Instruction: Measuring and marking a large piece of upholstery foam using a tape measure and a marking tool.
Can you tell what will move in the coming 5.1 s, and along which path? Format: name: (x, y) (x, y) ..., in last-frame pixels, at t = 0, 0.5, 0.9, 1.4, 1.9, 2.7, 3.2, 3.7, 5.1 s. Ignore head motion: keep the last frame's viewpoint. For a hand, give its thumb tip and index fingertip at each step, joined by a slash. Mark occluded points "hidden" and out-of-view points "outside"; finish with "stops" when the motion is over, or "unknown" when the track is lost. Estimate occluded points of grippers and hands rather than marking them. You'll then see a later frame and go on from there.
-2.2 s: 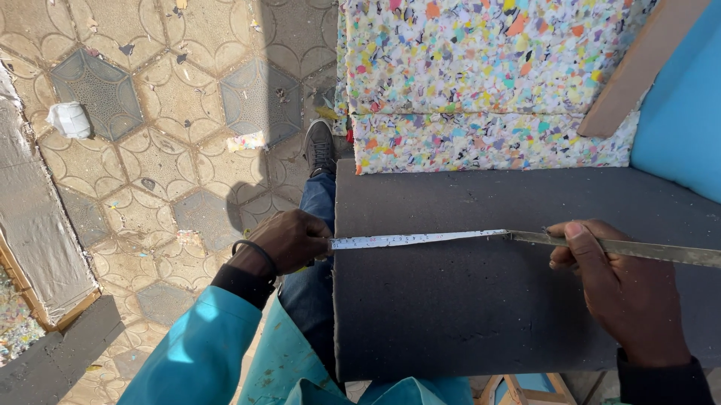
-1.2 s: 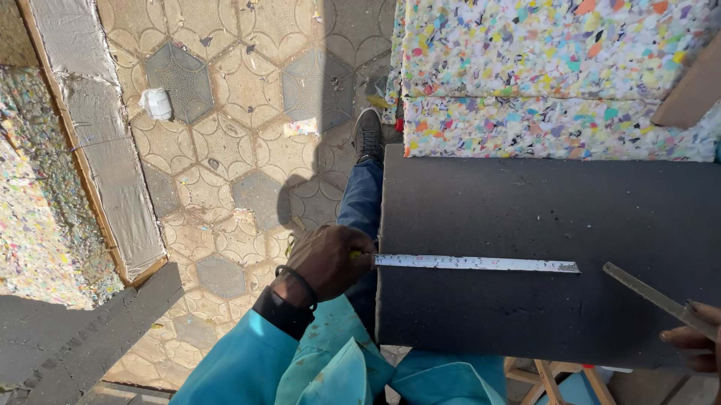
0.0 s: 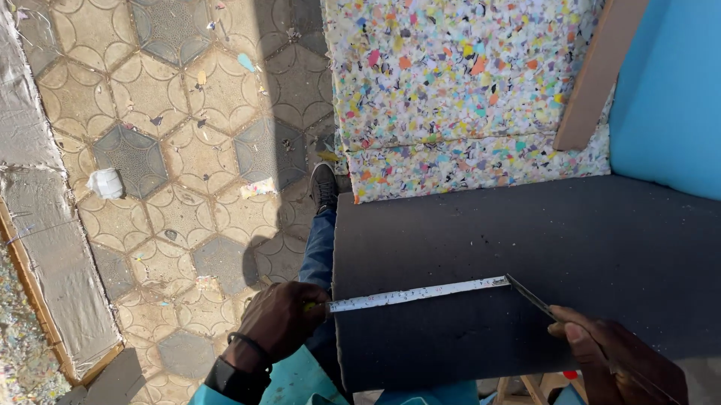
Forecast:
yellow tape measure with white tape: (408, 295) (404, 299) (405, 301) (406, 314) (409, 334) (407, 336) (409, 341) (406, 315) (411, 316)
thin metal saw blade: (575, 330) (604, 367) (647, 370) (607, 382) outside outside outside outside (553, 384)
left hand: (327, 307)/(321, 317) (326, 311)/(318, 326) (321, 314)/(315, 328) (323, 328)/(317, 340) (324, 347)/(321, 354) (323, 351)/(324, 352) (322, 353)/(322, 356) (318, 344)/(318, 347) (315, 331)/(317, 330)
right hand: (569, 321)/(548, 308) (570, 332)/(544, 313) (636, 343)/(603, 328) (596, 367)/(575, 335) outside/(580, 383) outside outside outside outside/(561, 369)

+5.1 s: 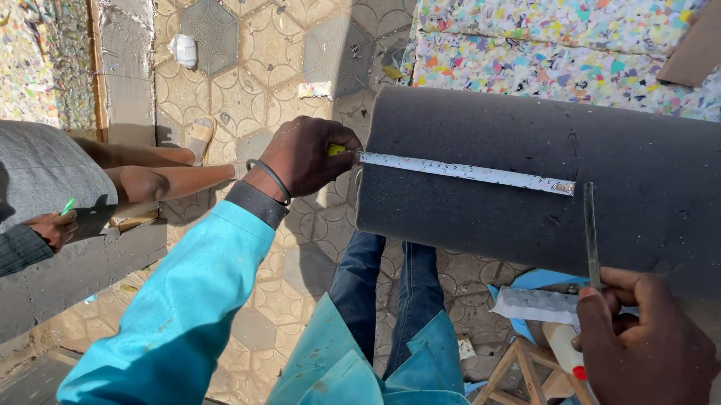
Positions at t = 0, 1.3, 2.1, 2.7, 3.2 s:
yellow tape measure with white tape: (454, 170) (435, 168) (434, 169) (444, 224) (435, 245)
thin metal saw blade: (595, 276) (589, 266) (575, 301) (618, 328) (576, 351)
left hand: (351, 156)/(352, 159) (349, 157)/(345, 166) (349, 158)/(344, 166) (351, 206)/(350, 206) (345, 224)/(345, 223)
right hand: (581, 296)/(609, 266) (585, 283)/(587, 274) (574, 318)/(575, 312) (602, 339)/(627, 331) (552, 354)/(563, 353)

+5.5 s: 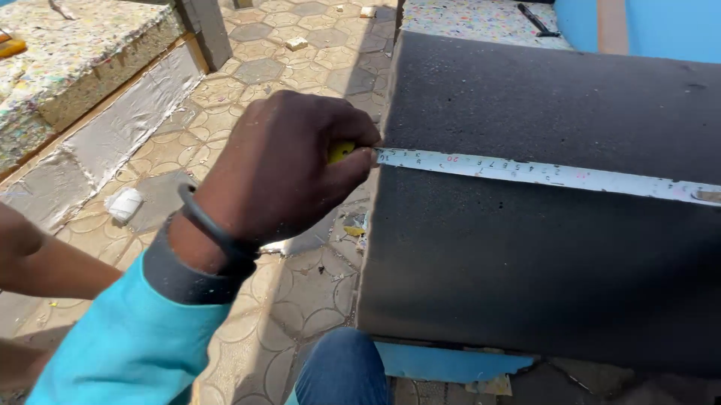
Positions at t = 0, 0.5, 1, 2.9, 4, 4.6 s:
yellow tape measure with white tape: (535, 173) (467, 168) (448, 165) (478, 276) (439, 262) (439, 258)
thin metal saw blade: hidden outside (681, 283) (594, 394) (594, 337) (592, 334)
left hand: (360, 156)/(367, 149) (355, 157)/(354, 170) (337, 161)/(338, 162) (367, 253)/(370, 255) (341, 248)/(345, 244) (342, 243)/(348, 240)
right hand: (713, 269)/(704, 241) (702, 341)/outside (710, 376)/(713, 297) (635, 354)/(618, 339) (576, 354)/(594, 328) (585, 342)/(586, 320)

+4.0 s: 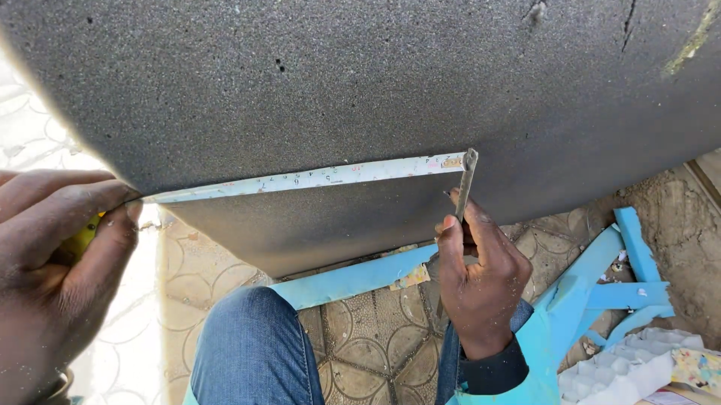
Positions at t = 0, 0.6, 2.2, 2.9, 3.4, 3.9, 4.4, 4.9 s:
yellow tape measure with white tape: (287, 181) (285, 176) (333, 226) (298, 230) (297, 231) (297, 233) (297, 234) (294, 272)
thin metal saw blade: (461, 208) (458, 206) (474, 267) (418, 244) (415, 242) (411, 250) (416, 253) (403, 283)
left hand: (133, 202)/(140, 195) (132, 195)/(141, 189) (213, 241)/(218, 239) (192, 245)/(192, 246) (196, 246)/(194, 244) (190, 247)/(190, 245) (186, 255)/(185, 247) (211, 279)/(214, 279)
right hand: (448, 230)/(459, 200) (453, 216)/(451, 194) (460, 248)/(472, 241) (416, 253)/(413, 243) (408, 249)/(411, 239) (409, 261)/(405, 246) (411, 258)/(406, 243) (407, 297)/(406, 298)

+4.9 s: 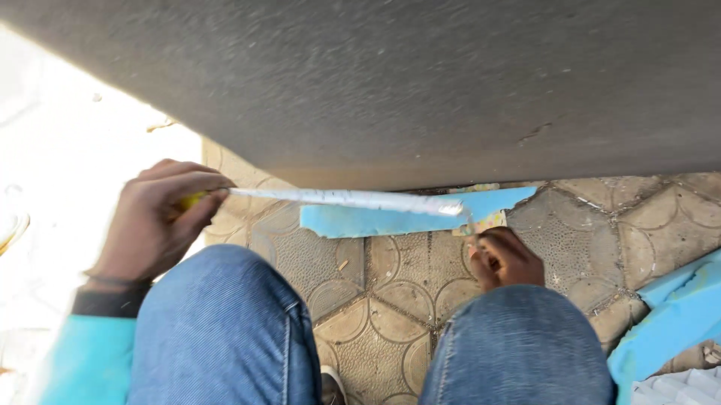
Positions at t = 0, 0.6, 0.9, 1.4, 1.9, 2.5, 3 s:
yellow tape measure with white tape: (332, 197) (331, 219) (322, 221) (369, 187) (366, 184) (357, 185) (369, 184)
thin metal saw blade: (472, 231) (473, 235) (474, 237) (475, 240) (463, 241) (460, 217) (469, 227)
long blue foam strip: (411, 216) (417, 231) (538, 271) (574, 258) stops
small multicolored foam scrap: (482, 223) (507, 227) (604, 250) hidden hidden (676, 288) (676, 288)
left hand: (225, 191)/(231, 190) (258, 230)/(261, 226) (259, 223)/(262, 219) (275, 186)/(283, 183) (276, 183)/(280, 180) (274, 189)/(272, 192) (277, 188)/(279, 186)
right hand: (474, 249)/(472, 249) (440, 236)/(438, 237) (572, 288)/(572, 280) (467, 242)/(470, 240) (457, 241)/(457, 234) (456, 224)/(454, 211) (463, 226)/(463, 225)

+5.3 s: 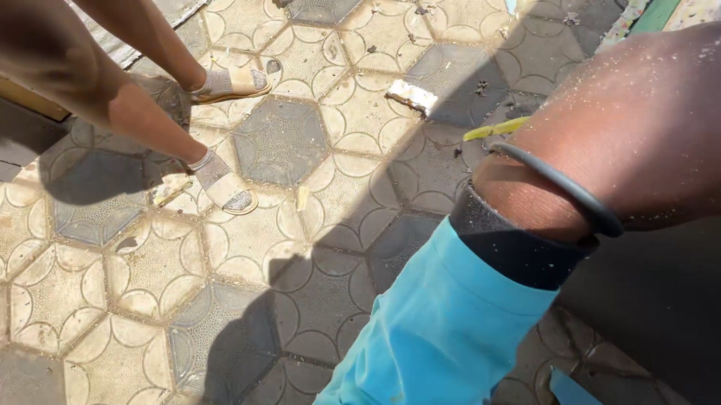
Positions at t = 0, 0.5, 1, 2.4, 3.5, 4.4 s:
yellow tape measure with white tape: (496, 129) outside (510, 244) (516, 259) (513, 254) (501, 254)
thin metal saw blade: hidden outside hidden (560, 346) (560, 337) (677, 400)
left hand: (636, 141)/(651, 131) (683, 167)/(678, 172) (464, 190)/(461, 189) (465, 222)/(465, 222) (465, 217)/(462, 216) (451, 217)/(454, 213)

